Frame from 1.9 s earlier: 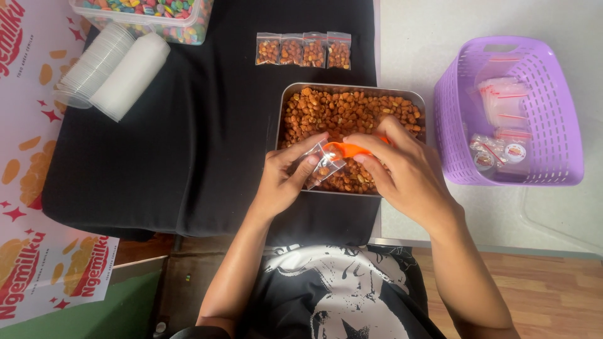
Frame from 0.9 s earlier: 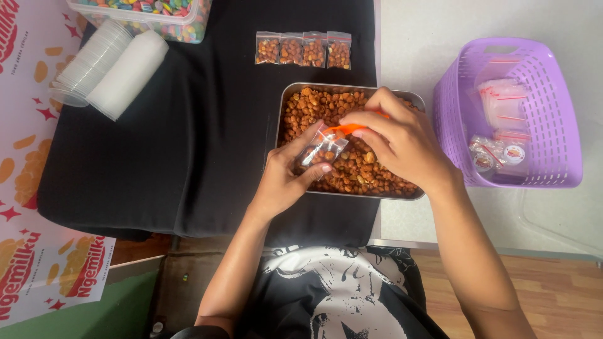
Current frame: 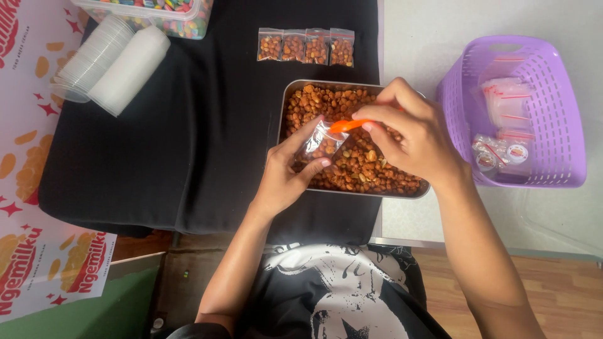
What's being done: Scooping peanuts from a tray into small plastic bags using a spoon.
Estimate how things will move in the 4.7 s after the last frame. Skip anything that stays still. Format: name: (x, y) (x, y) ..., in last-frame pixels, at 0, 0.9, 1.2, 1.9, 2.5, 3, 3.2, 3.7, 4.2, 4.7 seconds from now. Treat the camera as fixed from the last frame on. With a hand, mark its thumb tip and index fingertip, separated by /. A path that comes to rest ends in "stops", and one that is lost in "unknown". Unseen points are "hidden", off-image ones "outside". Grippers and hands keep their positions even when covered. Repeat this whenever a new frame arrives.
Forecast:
orange plastic spoon: (359, 122) (409, 144) (418, 187) (418, 187) (424, 187) stops
small zip bag of peanuts: (322, 143) (312, 143) (313, 137) (328, 154) (369, 180) (367, 172) (378, 175) (380, 183) stops
left hand: (330, 161)/(321, 118) (328, 156)/(320, 140) (323, 151)/(320, 127) (328, 156)/(335, 133) (374, 197)/(376, 148) (360, 192)/(365, 143) (370, 201)/(376, 157) (379, 192)/(384, 173) (379, 193)/(383, 180) (377, 188)/(379, 178)
right hand: (365, 120)/(355, 120) (409, 151)/(409, 128) (418, 195)/(419, 179) (422, 195)/(425, 175) (369, 202)/(374, 184) (377, 191)/(381, 176) (375, 184)/(379, 173) (372, 188)/(377, 179) (375, 188)/(377, 180) (379, 187)/(378, 178)

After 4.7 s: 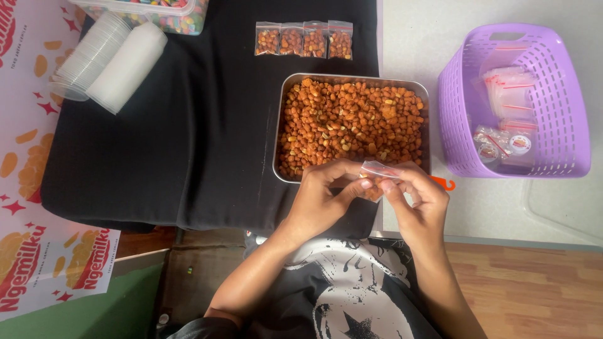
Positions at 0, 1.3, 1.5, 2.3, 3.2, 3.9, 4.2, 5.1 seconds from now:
small zip bag of peanuts: (376, 180) (381, 192) (380, 191) (383, 195) (380, 201) (354, 179) (392, 179) (372, 166)
left hand: (374, 182)/(377, 171) (376, 187)/(375, 183) (371, 187)/(372, 188) (375, 191)/(374, 191) (375, 193)/(373, 194) (337, 167)/(335, 166) (377, 192)/(370, 148) (365, 186)/(354, 133)
right hand: (378, 180)/(376, 172) (382, 185)/(381, 187) (378, 189)/(383, 180) (381, 190)/(413, 193) (393, 198)/(436, 205) (406, 208)/(429, 191) (386, 201)/(397, 179) (383, 202)/(395, 173)

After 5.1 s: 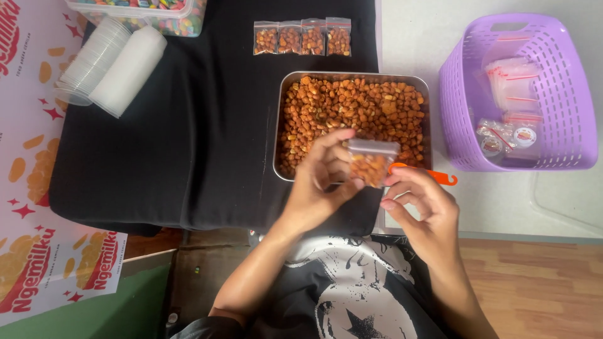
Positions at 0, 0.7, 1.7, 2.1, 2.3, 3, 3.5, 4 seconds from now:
small zip bag of peanuts: (370, 163) (395, 180) (399, 174) (389, 167) (389, 170) (376, 178) (256, 99) (254, 56)
left hand: (364, 183)/(352, 130) (387, 199)/(384, 170) (391, 198)/(388, 157) (380, 193)/(372, 140) (378, 198)/(372, 144) (374, 185)/(371, 145) (249, 102)/(232, 107) (250, 73)/(246, 48)
right hand: (383, 199)/(395, 169) (389, 189)/(391, 182) (396, 191)/(398, 184) (385, 197)/(398, 166) (385, 201)/(401, 163) (386, 199)/(389, 174) (437, 204)/(438, 197) (429, 212)/(427, 210)

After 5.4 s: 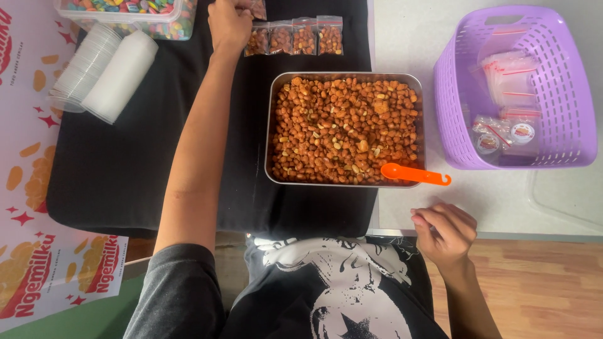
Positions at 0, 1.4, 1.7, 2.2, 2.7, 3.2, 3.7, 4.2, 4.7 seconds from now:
small zip bag with round sticker: (521, 132) (521, 132) (521, 132) (522, 127) (448, 111) (335, 51) (312, 50) (313, 52) (318, 39)
left hand: (240, 16)/(249, 8) (246, 48)/(237, 20) (259, 121)/(257, 85) (240, 142)/(208, 79) (343, 144)/(323, 63) (373, 33)/(381, 24) (385, 37)/(352, 26) (393, 68)/(361, 21) (399, 67)/(373, 23)
right hand: (417, 214)/(416, 214) (549, 114)/(539, 103) (531, 131)/(519, 104) (538, 119)/(533, 109) (460, 105)/(482, 105) (337, 47)/(364, 39) (359, 39)/(369, 14) (361, 36)/(381, 39) (342, 67)/(366, 43)

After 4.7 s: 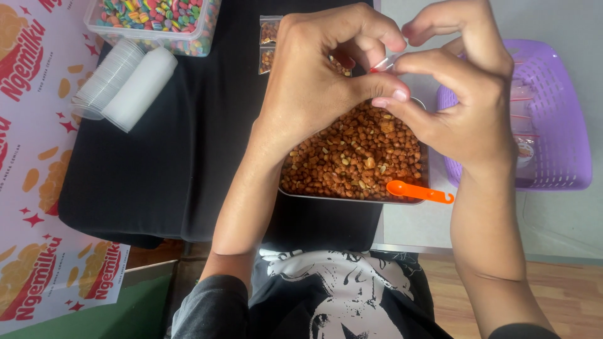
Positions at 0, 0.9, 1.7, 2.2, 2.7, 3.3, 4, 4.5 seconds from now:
small zip bag with round sticker: (377, 70) (376, 72) (377, 107) (376, 100) (380, 89) (377, 82) (377, 73) (368, 65)
left hand: (421, 91)/(400, 53) (406, 85)/(422, 51) (396, 113)/(421, 62) (400, 112)/(420, 66) (384, 120)/(416, 65) (402, 111)/(419, 47) (409, 100)/(413, 47) (394, 87)/(395, 38)
right hand: (367, 88)/(390, 69) (403, 54)/(393, 60) (397, 80)/(389, 89) (384, 90)/(389, 85) (407, 79)/(407, 91) (397, 85)/(402, 82) (405, 73)/(396, 62) (428, 103)/(435, 61)

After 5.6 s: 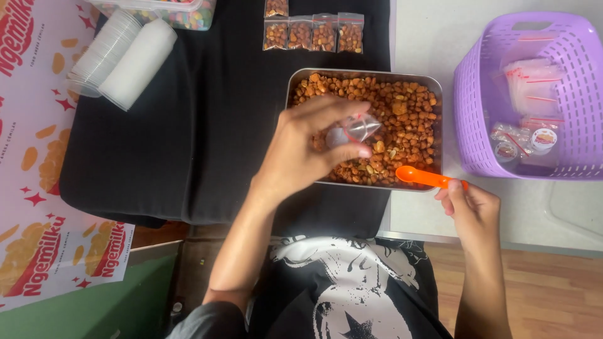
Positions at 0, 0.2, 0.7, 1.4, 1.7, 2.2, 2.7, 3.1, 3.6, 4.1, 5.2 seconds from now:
orange plastic spoon: (431, 179) (440, 175) (422, 171) (403, 168) (397, 164) (395, 157) (403, 157) (388, 158) (365, 160) (358, 153) (363, 137)
small zip bag with round sticker: (352, 132) (346, 143) (347, 151) (349, 153) (351, 152) (352, 152) (352, 152) (350, 157) (345, 160) (345, 151) (345, 140)
left hand: (370, 157)/(369, 108) (362, 166)/(355, 124) (364, 168)/(355, 133) (364, 170)/(357, 137) (365, 171)/(360, 135) (367, 170)/(360, 135) (366, 172)/(359, 134) (366, 177)/(362, 137) (362, 178)/(359, 141) (364, 176)/(355, 128) (348, 154)/(345, 124)
right hand: (454, 181)/(439, 202) (464, 175)/(455, 202) (437, 170)/(435, 200) (404, 174)/(407, 161) (403, 171)/(401, 156) (395, 165)/(400, 154) (409, 163)/(406, 151) (395, 166)/(391, 149) (363, 164)/(358, 148) (370, 153)/(356, 155) (390, 128)/(371, 147)

